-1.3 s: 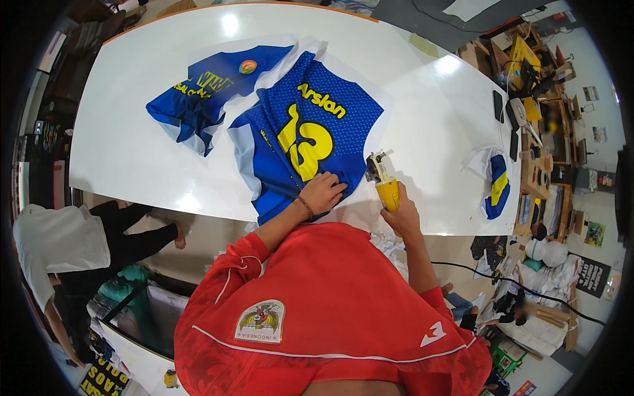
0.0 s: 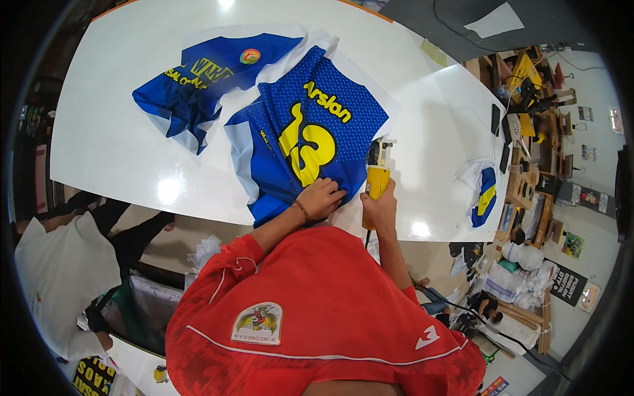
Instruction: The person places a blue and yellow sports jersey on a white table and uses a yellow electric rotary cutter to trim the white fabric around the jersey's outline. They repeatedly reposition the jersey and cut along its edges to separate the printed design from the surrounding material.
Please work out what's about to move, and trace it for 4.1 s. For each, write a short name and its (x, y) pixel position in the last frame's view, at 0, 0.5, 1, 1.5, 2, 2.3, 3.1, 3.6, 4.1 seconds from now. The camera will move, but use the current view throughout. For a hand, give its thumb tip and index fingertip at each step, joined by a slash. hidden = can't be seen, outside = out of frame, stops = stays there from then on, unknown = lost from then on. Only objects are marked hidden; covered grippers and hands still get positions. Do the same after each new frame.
yellow electric rotary cutter: (376, 177) (385, 162) (397, 139) (403, 188) (388, 220) (385, 215) (385, 194) (383, 173) (384, 156)
blue jersey back panel printed with yellow Arslan 23: (311, 134) (311, 134) (311, 132) (297, 149) (293, 152) stops
left hand: (339, 203)/(344, 194) (339, 203)/(346, 195) (339, 203)/(345, 195) (295, 229)/(296, 225) (335, 200)/(344, 190) (334, 190)/(336, 167) (335, 189)/(327, 158) unknown
right hand: (365, 194)/(385, 180) (371, 175)/(392, 166) (385, 147)/(406, 144) (393, 204)/(410, 184) (381, 242)/(400, 220) (381, 236)/(397, 213) (381, 216)/(395, 193) (381, 194)/(393, 173) (381, 176)/(393, 153)

